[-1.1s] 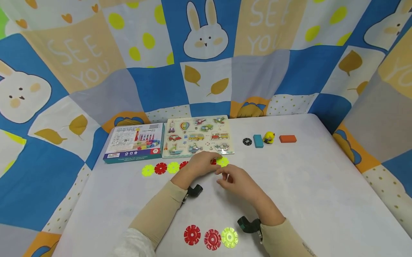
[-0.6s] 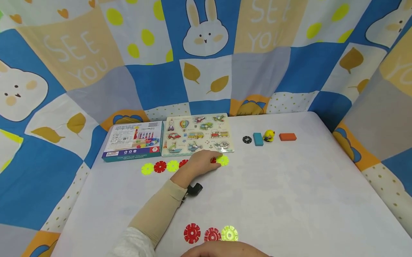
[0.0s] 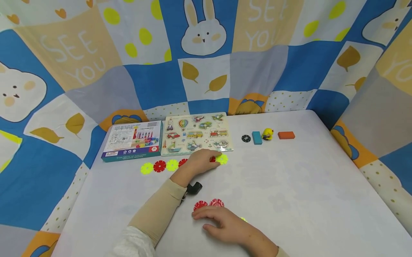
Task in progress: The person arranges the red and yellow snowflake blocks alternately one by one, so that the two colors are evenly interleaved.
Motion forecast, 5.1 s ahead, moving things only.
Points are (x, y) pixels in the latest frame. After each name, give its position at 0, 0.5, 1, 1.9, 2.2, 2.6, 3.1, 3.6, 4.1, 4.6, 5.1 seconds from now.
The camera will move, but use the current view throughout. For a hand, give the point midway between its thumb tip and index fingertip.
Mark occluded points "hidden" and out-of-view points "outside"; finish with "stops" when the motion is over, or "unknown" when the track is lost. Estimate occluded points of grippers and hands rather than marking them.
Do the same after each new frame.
red snowflake block: (217, 205) (220, 201) (230, 188) (234, 158) stops
yellow snowflake block: (243, 220) (241, 227) (241, 227) (241, 227) (241, 227) (241, 227) (241, 227) (241, 227) (241, 231) (253, 203) (254, 155)
left hand: (222, 160) (222, 160) (222, 160) (221, 160) (222, 159) (234, 158) stops
right hand: (199, 224) (217, 204) (232, 185) (237, 158) (237, 158) (238, 157) (243, 184) (239, 229) (239, 233) (248, 201) (254, 155)

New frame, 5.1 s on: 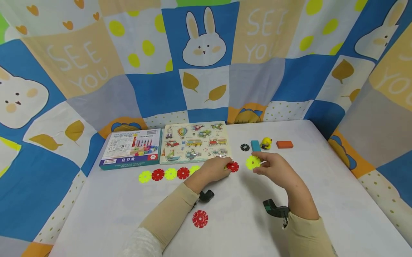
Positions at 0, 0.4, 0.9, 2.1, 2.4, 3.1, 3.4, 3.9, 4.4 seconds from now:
yellow snowflake block: (253, 163) (247, 166) stops
red snowflake block: (200, 218) (200, 218) (200, 218) (200, 218) (200, 218) (200, 220) (200, 219) (205, 234) (221, 200)
left hand: (233, 168) (233, 168) (232, 167) (246, 167) stops
right hand: (253, 163) (248, 165) (247, 167) (253, 160) (250, 159) (199, 225) (198, 222) (204, 240) (219, 205)

